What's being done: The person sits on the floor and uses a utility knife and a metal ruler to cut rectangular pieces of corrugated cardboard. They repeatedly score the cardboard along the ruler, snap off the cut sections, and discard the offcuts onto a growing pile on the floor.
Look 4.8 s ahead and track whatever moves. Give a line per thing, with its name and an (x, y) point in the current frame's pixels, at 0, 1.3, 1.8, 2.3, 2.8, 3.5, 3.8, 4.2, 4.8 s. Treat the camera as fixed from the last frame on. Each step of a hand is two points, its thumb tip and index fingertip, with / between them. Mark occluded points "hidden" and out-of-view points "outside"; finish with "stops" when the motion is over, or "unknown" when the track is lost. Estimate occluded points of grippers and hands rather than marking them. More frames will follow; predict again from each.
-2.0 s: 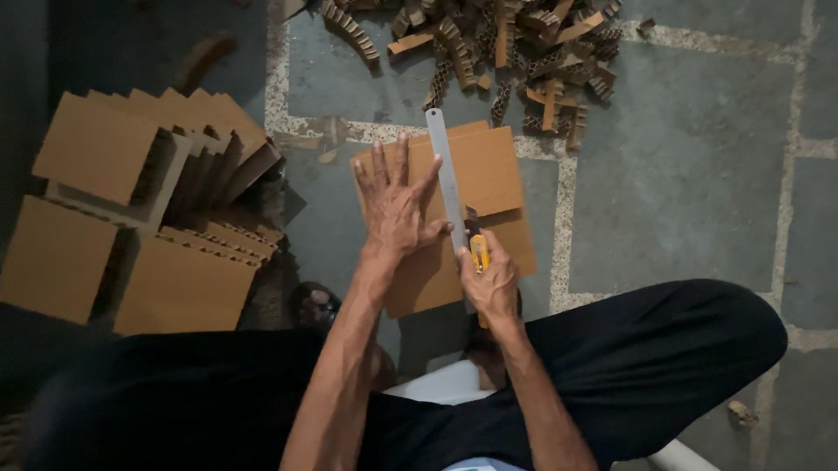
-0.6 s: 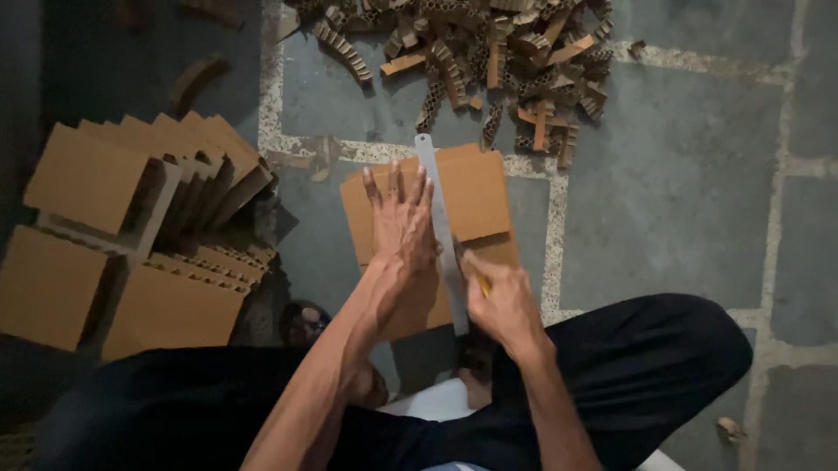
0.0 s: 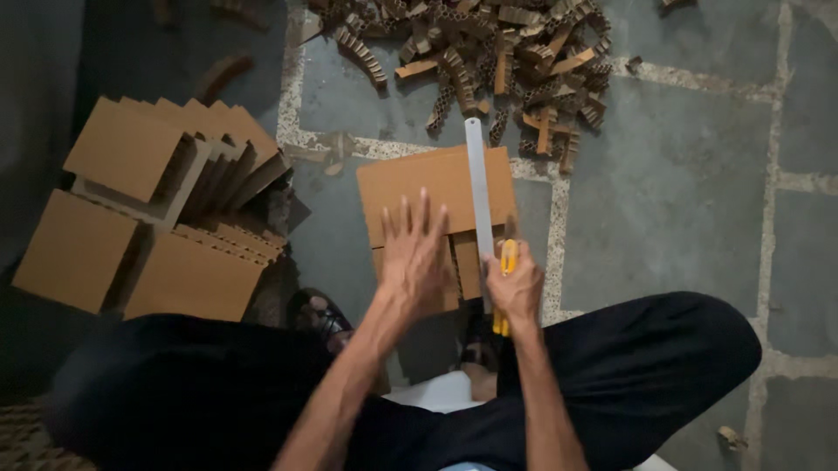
yellow utility knife: (507, 268) (467, 231) (471, 250) (448, 207) (447, 197) (479, 276) (506, 254) (502, 263) (490, 252)
L-shaped honeycomb cardboard piece: (429, 216) (429, 216) (429, 216) (429, 216) (429, 216) (429, 216) (429, 216) (371, 200) (437, 257)
left hand: (444, 272)/(442, 198) (429, 296)/(430, 233) (429, 288)/(432, 234) (431, 281)/(431, 232) (430, 289)/(433, 236) (434, 274)/(433, 218) (445, 279)/(371, 231) (361, 266)/(352, 260) (398, 287)/(299, 238)
right hand: (487, 255)/(504, 246) (475, 226)/(468, 209) (471, 241)/(470, 222) (448, 196)/(453, 176) (455, 196)/(454, 178) (484, 267)/(489, 247) (489, 244)/(511, 231) (490, 257)/(508, 235) (535, 290)/(519, 266)

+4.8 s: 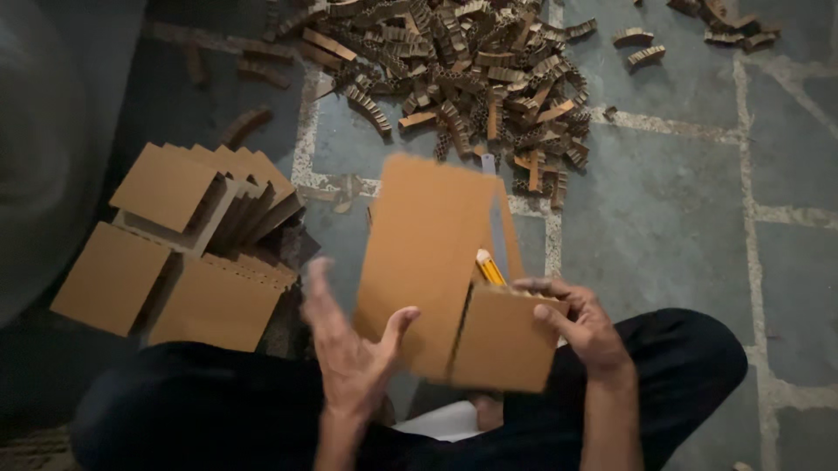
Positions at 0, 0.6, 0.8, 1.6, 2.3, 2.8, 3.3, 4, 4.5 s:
L-shaped honeycomb cardboard piece: (443, 281) (442, 273) (460, 284) (491, 270) (484, 299) (481, 294) (474, 319) (460, 303) (451, 308)
honeycomb cardboard strip: hidden hidden hidden (468, 317) (464, 294) (468, 287) (475, 263) (461, 267) (456, 235)
left hand: (409, 308)/(320, 262) (440, 294)/(420, 273) (450, 297)/(437, 260) (459, 368)/(454, 346) (462, 362)/(453, 346) (470, 360)/(466, 343) (486, 362)/(491, 341) (448, 360)/(457, 337) (449, 357)/(458, 321)
right hand: (536, 311)/(519, 290) (503, 223)/(480, 244) (538, 228)/(483, 233) (464, 335)/(451, 298) (455, 300)/(445, 293) (480, 324)/(467, 261) (468, 288)/(473, 279) (496, 299)/(482, 274) (476, 282)/(474, 262)

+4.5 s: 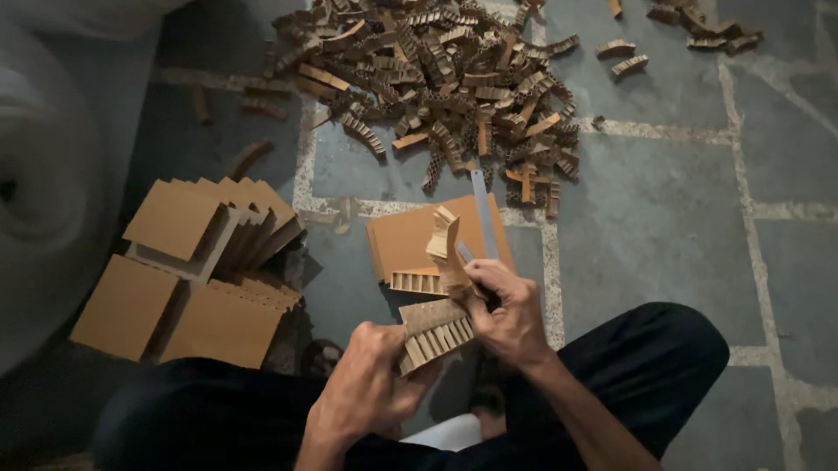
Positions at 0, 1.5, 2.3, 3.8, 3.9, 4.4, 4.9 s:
L-shaped honeycomb cardboard piece: (435, 317) (441, 316) (430, 312) (433, 312) (433, 308) (418, 310) (429, 294)
honeycomb cardboard strip: (448, 249) (493, 235) (422, 167) stops
honeycomb cardboard strip: hidden hidden (481, 287) (484, 248) (490, 237) (570, 203) (509, 186)
left hand: (439, 364)/(446, 329) (435, 364)/(440, 342) (426, 367)/(434, 333) (422, 366)/(423, 345) (420, 361)/(419, 343) (402, 365)/(400, 348) (438, 348)/(434, 301)
right hand: (465, 292)/(463, 273) (483, 284)/(481, 274) (477, 288)/(473, 276) (488, 256)/(480, 248) (485, 246)/(481, 242) (554, 197)/(548, 199) (451, 347)/(443, 270)

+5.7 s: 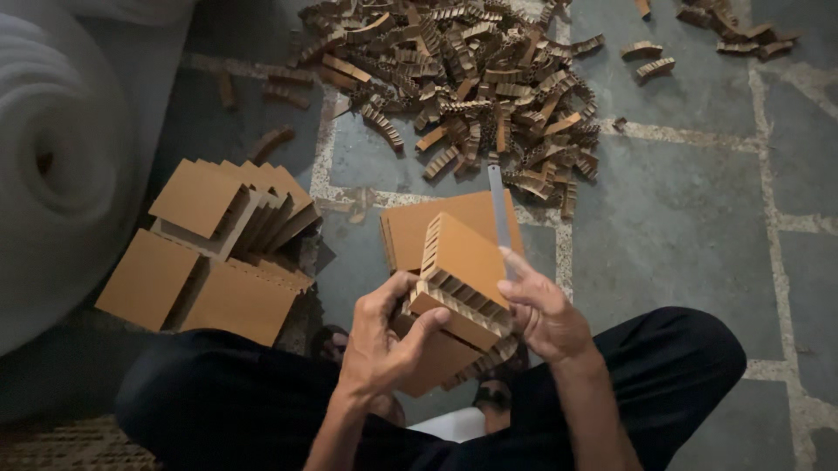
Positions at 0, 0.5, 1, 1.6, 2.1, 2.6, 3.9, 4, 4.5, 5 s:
yellow utility knife: (487, 277) (487, 277) (487, 277) (487, 277) (487, 277) (487, 277) (473, 224) (472, 223) (478, 248) (481, 269)
L-shaped honeycomb cardboard piece: (456, 298) (444, 294) (459, 316) (417, 262) (165, 198) (191, 258) stops
short honeycomb cardboard strip: (452, 318) (465, 302) (523, 257) (543, 44) (528, 5) (528, 5) hidden hidden hidden hidden
left hand: (448, 310)/(439, 293) (488, 356)/(461, 325) (492, 386)/(488, 334) (401, 321)/(362, 227) (106, 199)/(55, 107) (188, 300)/(146, 247) (436, 270)/(427, 198) (437, 271)/(426, 198) (438, 271)/(431, 200) (436, 264)/(431, 200)
right hand: (505, 283)/(494, 245) (479, 317)/(468, 284) (510, 261)/(501, 255) (482, 291)/(484, 220) (316, 258)/(313, 231) (291, 309)/(307, 274) (461, 226)/(463, 213) (460, 226)/(461, 211) (458, 220)/(457, 205) (470, 260)/(467, 245)

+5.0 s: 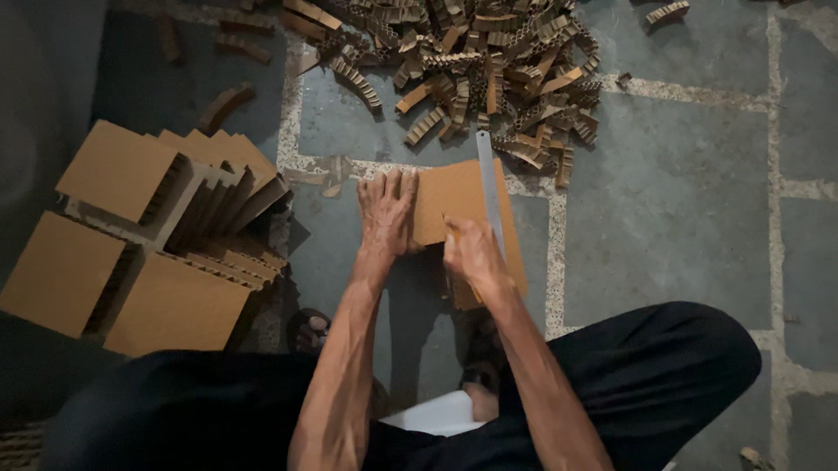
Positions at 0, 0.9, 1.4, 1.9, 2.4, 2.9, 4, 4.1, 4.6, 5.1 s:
steel ruler: (494, 213) (494, 213) (489, 214) (453, 232) (457, 235) (454, 229) stops
yellow utility knife: (462, 259) (474, 316) (500, 270) (471, 288) (483, 318) stops
left hand: (417, 239)/(411, 169) (418, 242)/(410, 168) (419, 243)/(411, 168) (451, 258)/(438, 170) (449, 264)/(447, 178) (447, 264)/(441, 176) stops
right hand: (453, 236)/(450, 219) (462, 281)/(459, 265) (487, 263)/(499, 248) (460, 286)/(468, 266) (466, 308)/(483, 295) (472, 308)/(477, 289) stops

